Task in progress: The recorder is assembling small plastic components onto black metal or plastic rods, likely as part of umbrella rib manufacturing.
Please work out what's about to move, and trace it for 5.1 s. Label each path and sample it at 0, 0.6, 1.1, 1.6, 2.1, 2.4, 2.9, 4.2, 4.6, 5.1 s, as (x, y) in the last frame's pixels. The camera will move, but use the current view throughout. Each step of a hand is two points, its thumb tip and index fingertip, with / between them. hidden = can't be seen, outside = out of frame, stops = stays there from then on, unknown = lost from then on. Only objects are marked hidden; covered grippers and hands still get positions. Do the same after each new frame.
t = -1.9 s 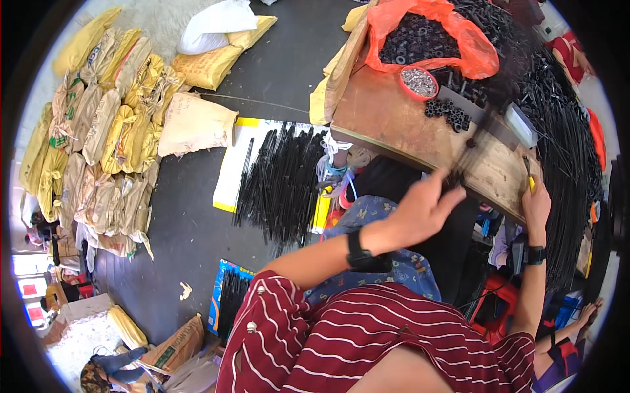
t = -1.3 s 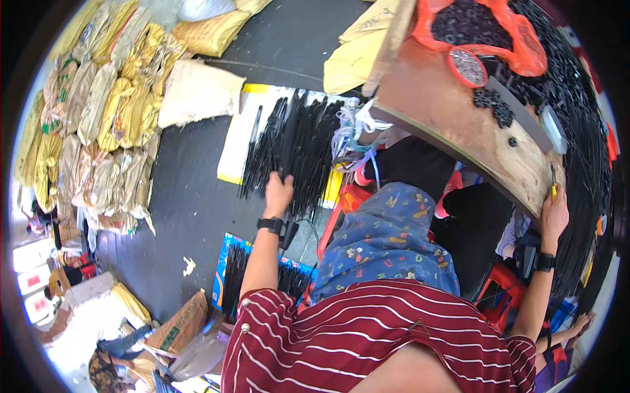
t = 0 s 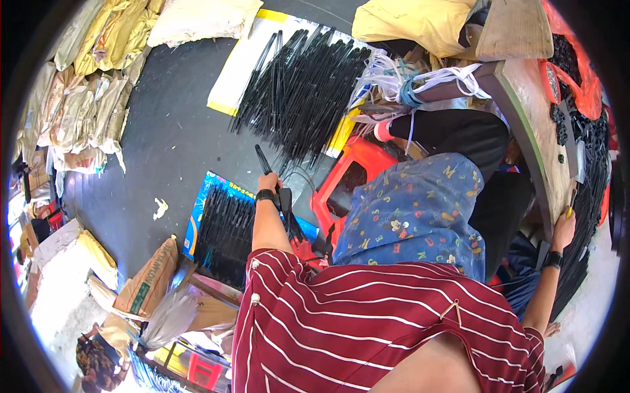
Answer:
yellow-handled cutting pliers: (570, 208) (571, 208) (569, 210) (566, 212) (563, 214) (562, 211) (572, 213) (570, 228) stops
assembled black umbrella rib bundle with hub: (274, 187) (288, 216) (297, 199) (280, 215) (312, 99) (305, 80) hidden hidden hidden hidden
left hand: (275, 178)/(280, 180) (293, 211)/(294, 213) (302, 197)/(304, 197) (283, 223)/(283, 226) (308, 124)/(297, 113) (302, 110)/(287, 103) (393, 149)/(389, 138) unknown
right hand: (566, 207)/(570, 210) (568, 205)/(571, 208) (567, 207)/(571, 209) (561, 211)/(566, 212) (559, 215)/(564, 215) (558, 213)/(562, 212) (559, 200)/(559, 207) (569, 221)/(575, 230) stops

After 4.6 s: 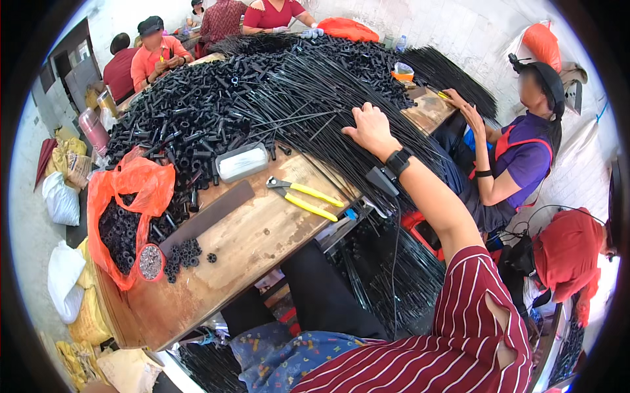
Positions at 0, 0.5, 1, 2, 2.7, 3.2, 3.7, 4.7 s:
bunch of loose black umbrella ribs: hidden hidden hidden (333, 121) (331, 138) (322, 165) (281, 177) (261, 212)
right hand: (345, 133)/(358, 118) (346, 141)/(357, 123) (343, 136)/(355, 121) (333, 141)/(348, 127) (331, 143)/(339, 144) (305, 162)/(312, 175) (269, 162)/(268, 181) (334, 250)/(316, 236)

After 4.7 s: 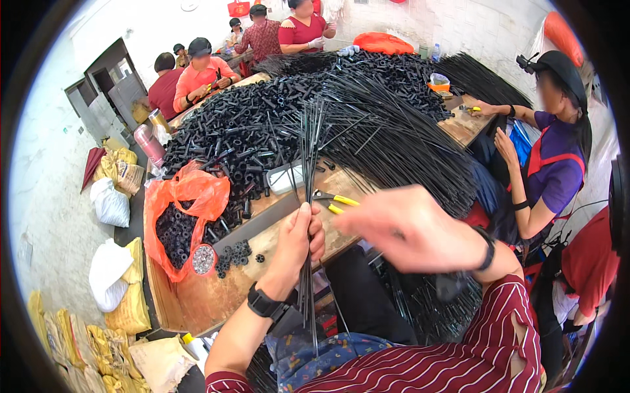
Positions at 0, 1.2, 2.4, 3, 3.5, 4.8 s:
bunch of loose black umbrella ribs: (307, 211) (263, 229) (257, 202) (255, 207) (241, 199) (263, 211)
left hand: (307, 204)/(320, 214) (263, 232)/(284, 231) (262, 217)/(275, 213) (255, 222)/(270, 219) (244, 208)/(259, 203) (268, 233)/(280, 230)
right hand: (359, 235)/(345, 224) (353, 139)/(353, 121) (289, 134)/(279, 133) (295, 132)/(294, 124) (295, 139)/(286, 144) (341, 70)/(341, 77)

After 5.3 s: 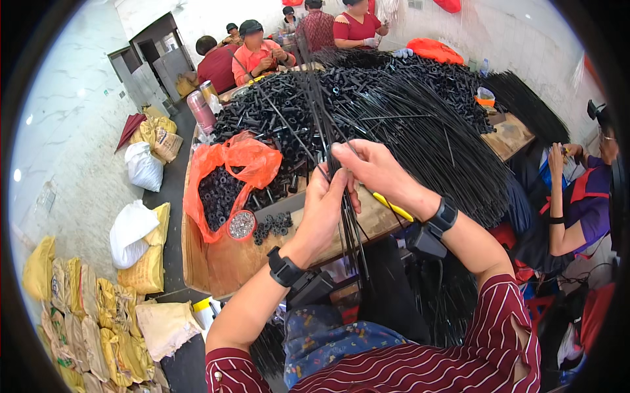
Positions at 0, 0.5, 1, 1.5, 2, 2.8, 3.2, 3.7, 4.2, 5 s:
bunch of loose black umbrella ribs: (335, 167) (344, 125) (336, 126) (329, 138) (325, 149) (302, 149) (300, 153) (291, 157) (324, 138) (322, 145)
left hand: (346, 167)/(348, 168) (352, 167)/(353, 161) (313, 165)/(317, 159) (328, 135)/(315, 145) (318, 129)/(321, 136) (304, 139)/(312, 144) (293, 131)/(299, 130) (276, 133)/(281, 129) (331, 115)/(325, 119) (320, 120)/(319, 126)
right hand: (337, 153)/(343, 162) (329, 120)/(333, 137) (325, 120)/(323, 128) (325, 149)/(328, 158) (328, 151)/(326, 160) (360, 117)/(358, 129) (390, 93)/(382, 96) (382, 105)/(377, 115) (352, 134)/(348, 147) (340, 151)/(335, 167)

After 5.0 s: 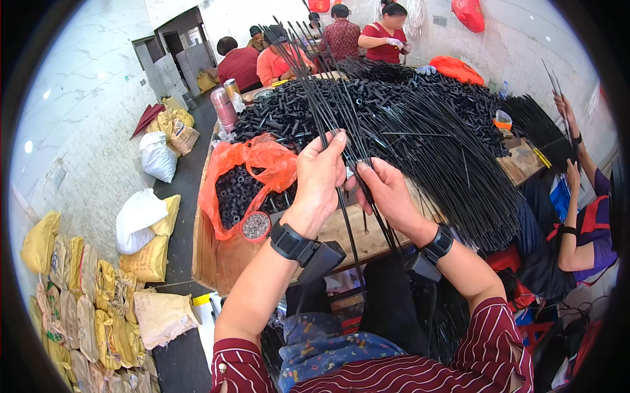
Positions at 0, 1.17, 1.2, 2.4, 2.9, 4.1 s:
bunch of loose black umbrella ribs: (345, 157) (321, 158) (322, 158) (325, 205) (343, 270) hidden
left hand: (345, 133)/(343, 138) (328, 137)/(333, 131) (328, 135)/(334, 129) (333, 196)/(345, 194) (349, 278)/(357, 274) unknown
right hand: (361, 165)/(355, 181) (409, 118)/(410, 122) (416, 115)/(419, 119) (333, 200)/(330, 199) (339, 183)/(331, 178) (358, 179)/(355, 178)

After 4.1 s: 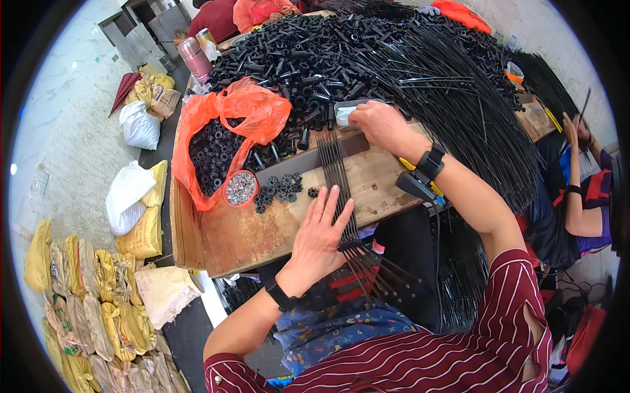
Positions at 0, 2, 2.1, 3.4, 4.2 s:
right hand: (360, 122)/(356, 122) (351, 133)/(344, 132) (350, 134)/(343, 132) (369, 110)/(366, 109) (372, 106)/(372, 107)

